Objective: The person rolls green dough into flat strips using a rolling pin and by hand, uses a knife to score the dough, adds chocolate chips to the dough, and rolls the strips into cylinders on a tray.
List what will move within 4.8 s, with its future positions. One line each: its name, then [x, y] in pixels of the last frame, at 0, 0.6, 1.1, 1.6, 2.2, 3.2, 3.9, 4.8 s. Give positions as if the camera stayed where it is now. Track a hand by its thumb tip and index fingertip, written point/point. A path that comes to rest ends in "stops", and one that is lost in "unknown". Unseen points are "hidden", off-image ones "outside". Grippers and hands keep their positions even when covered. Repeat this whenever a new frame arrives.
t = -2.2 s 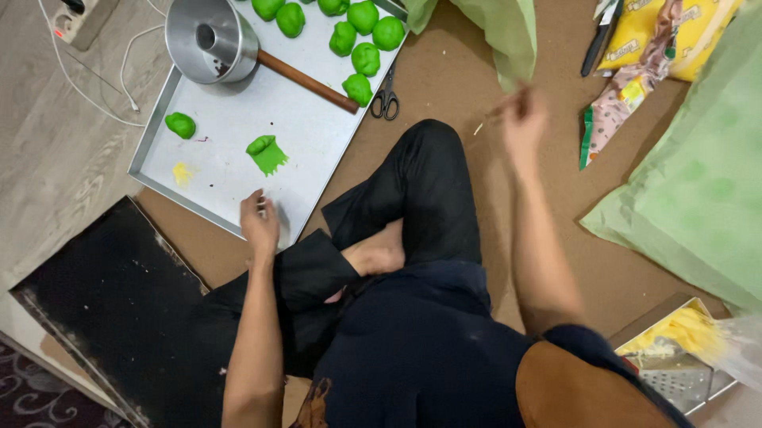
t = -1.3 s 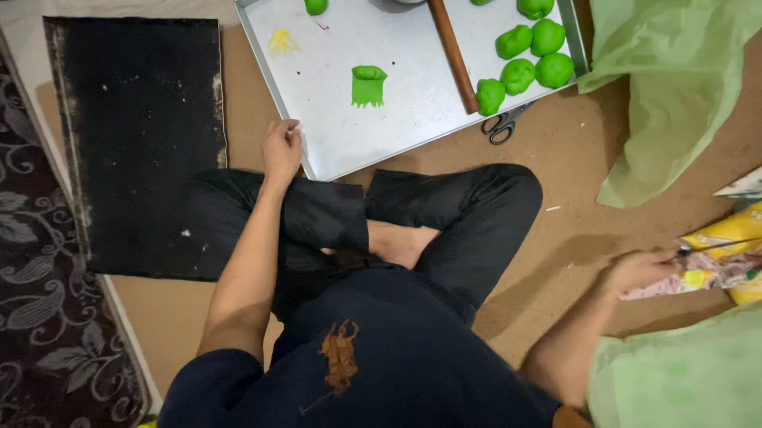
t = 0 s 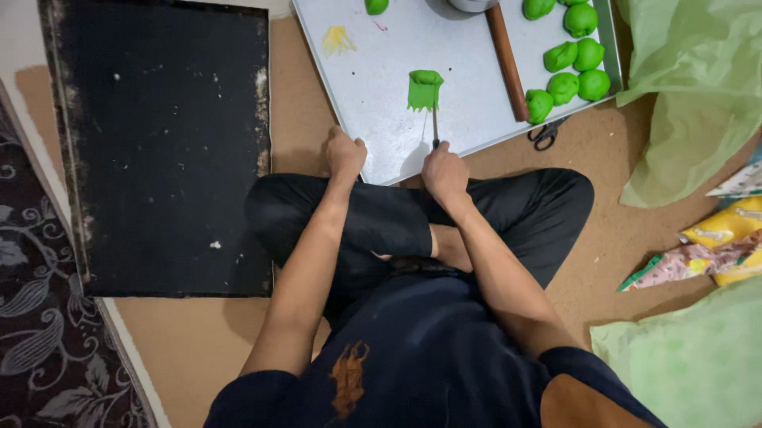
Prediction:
black-handled knife: [436, 136] [429, 135] [424, 128] [419, 124] [414, 119] [487, 93] stops
green dough piece: [424, 89] [424, 89] [424, 89] [424, 89] [424, 89] [422, 93] [422, 97] [422, 116]
left hand: [359, 141]/[340, 130] [359, 143]/[340, 133] [359, 144]/[342, 135] [361, 143]/[343, 136] [360, 141]/[345, 133] [439, 77]/[441, 75] [435, 86]/[436, 74] [432, 120]/[426, 112]
right hand: [434, 159]/[443, 158] [427, 154]/[437, 152] [421, 150]/[434, 142] [416, 143]/[426, 140] [412, 138]/[420, 136] [435, 88]/[430, 76] [427, 86]/[428, 70] [422, 122]/[425, 105]

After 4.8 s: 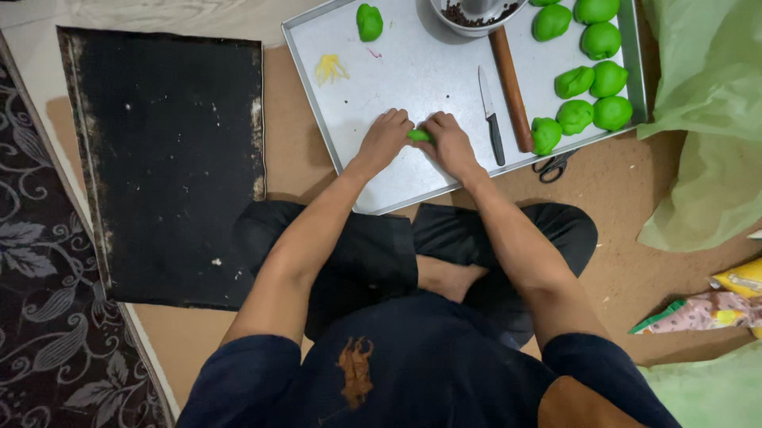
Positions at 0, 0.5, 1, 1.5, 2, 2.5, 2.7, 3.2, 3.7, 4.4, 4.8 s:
green dough piece: [418, 136] [414, 136] [414, 133] [410, 134] [318, 116] [117, 78] [91, 58] [99, 68] stops
green dough piece: [369, 23] [369, 23] [369, 23] [369, 23] [369, 23] [369, 23] [369, 23] [369, 23] [366, 8] [396, 118] [402, 116]
wooden rolling pin: [511, 87] [511, 87] [511, 87] [511, 87] [511, 87] [511, 87] [511, 87] [511, 87] [511, 87] [496, 119] [405, 121]
left hand: [423, 144]/[418, 135] [408, 158]/[409, 131] [406, 134]/[399, 123] [407, 147]/[409, 130] [280, 127]/[281, 121] [95, 60]/[81, 59] [84, 49]/[48, 45] [203, 22]/[201, 4] [379, 10]/outside [400, 140]/[398, 103] [394, 125]/[387, 103]
right hand: [411, 148]/[414, 130] [421, 153]/[423, 125] [436, 141]/[446, 124] [412, 151]/[409, 128] [303, 137]/[312, 118] [308, 160]/[306, 144] [365, 176]/[368, 166] [384, 170]/[384, 162] [505, 169]/[504, 162] [504, 169]/[518, 160] [416, 129]/[422, 111]

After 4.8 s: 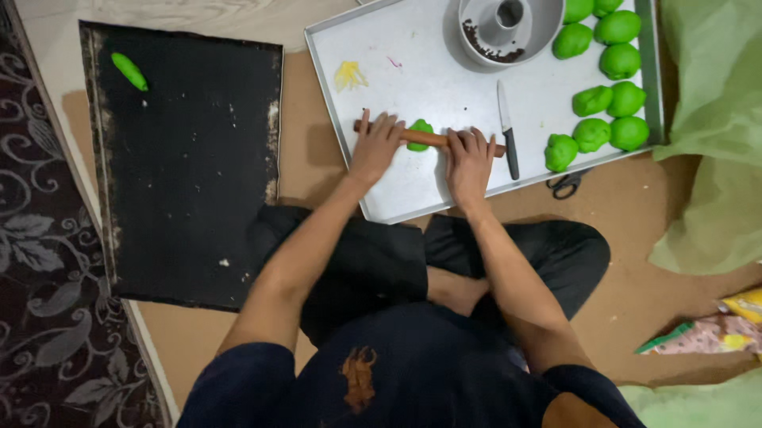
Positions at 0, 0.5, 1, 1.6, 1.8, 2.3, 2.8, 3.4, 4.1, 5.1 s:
green dough piece: [418, 136] [418, 136] [418, 136] [418, 136] [418, 136] [418, 136] [424, 133] [428, 152] [426, 136] [426, 136]
wooden rolling pin: [429, 138] [437, 112] [439, 102] [440, 137] [437, 164] [436, 179] [522, 135] [510, 143] stops
left hand: [418, 142]/[412, 120] [424, 102]/[417, 67] [419, 117]/[420, 76] [427, 116]/[408, 83] [426, 168]/[405, 132] [409, 178]/[393, 147] [426, 123]/[424, 109] [430, 149]/[429, 140] [422, 178]/[417, 145] [412, 193]/[413, 182]
right hand: [440, 147]/[446, 130] [446, 121]/[462, 85] [451, 131]/[457, 94] [441, 126]/[451, 100] [429, 181]/[449, 147] [447, 189]/[443, 172] [518, 155]/[532, 143] [445, 148]/[444, 145] [427, 174]/[430, 149] [419, 187]/[416, 168]

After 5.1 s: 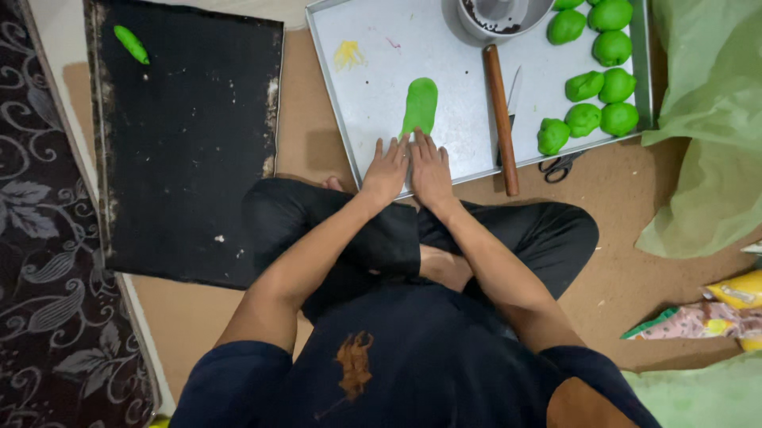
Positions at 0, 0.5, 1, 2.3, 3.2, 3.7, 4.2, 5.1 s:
round metal tube pan: [504, 6] [504, 6] [504, 6] [504, 6] [429, 60] [418, 107] [406, 128] [339, 76]
pinch of chocolate chips: hidden hidden hidden hidden hidden hidden [401, 157] [421, 89]
left hand: [406, 171]/[408, 161] [409, 174]/[413, 162] [411, 95]/[411, 86] [413, 146]/[416, 110] [409, 105]/[362, 56] [406, 122]/[371, 98] [385, 124]/[373, 132] [303, 84]/[311, 102]
right hand: [413, 165]/[410, 146] [423, 170]/[418, 143] [445, 94]/[441, 87] [424, 151]/[434, 121] [472, 69]/[471, 58] [403, 143]/[406, 131] [398, 170]/[395, 162] [411, 89]/[406, 80]

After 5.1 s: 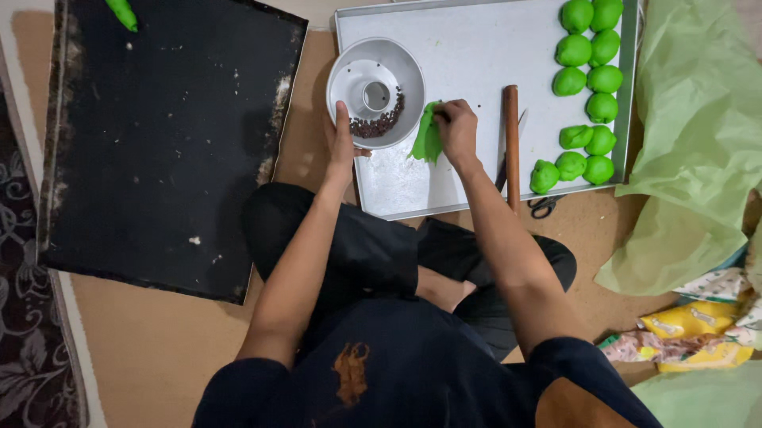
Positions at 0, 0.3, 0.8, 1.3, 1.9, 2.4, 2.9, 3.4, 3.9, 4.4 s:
round metal tube pan: [375, 93] [378, 93] [383, 91] [510, 32] [507, 45] stops
left hand: [339, 95]/[329, 109] [342, 96]/[331, 109] [354, 93]/[339, 97] [439, 85]/[460, 72] [438, 93]/[444, 93] [449, 104]/[460, 100] [446, 112]/[450, 110] [457, 106]/[457, 106] [452, 123]/[444, 125] [445, 145]/[446, 137]
right hand: [433, 115]/[431, 106] [442, 114]/[435, 101] [471, 98]/[468, 99] [532, 58]/[525, 71] [461, 137]/[460, 131] [454, 116]/[449, 108] [473, 116]/[471, 113] [454, 114]/[453, 106] [455, 127]/[452, 119] [448, 143]/[445, 135]

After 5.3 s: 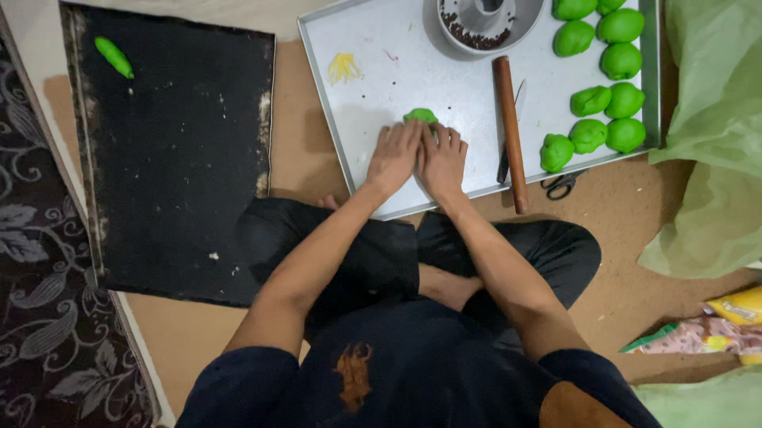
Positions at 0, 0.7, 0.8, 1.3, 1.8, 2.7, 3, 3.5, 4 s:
black-handled knife: [511, 133] [511, 133] [511, 133] [511, 133] [511, 133] [440, 175] [428, 167] [426, 167] [422, 164]
wooden rolling pin: [511, 134] [511, 134] [511, 134] [511, 134] [515, 133] [548, 129] stops
left hand: [420, 145]/[430, 119] [421, 148]/[427, 131] [421, 128]/[423, 105] [432, 133]/[434, 110] [429, 159]/[433, 121] [407, 161]/[407, 135] [333, 128]/[302, 115] [325, 121]/[321, 105] [325, 123]/[321, 106]
right hand: [418, 146]/[420, 126] [429, 144]/[423, 129] [422, 136]/[429, 112] [421, 131]/[424, 113] [512, 161]/[527, 140] [433, 193]/[442, 191] [424, 184]/[429, 188] [420, 186]/[429, 189] [416, 182]/[427, 184]

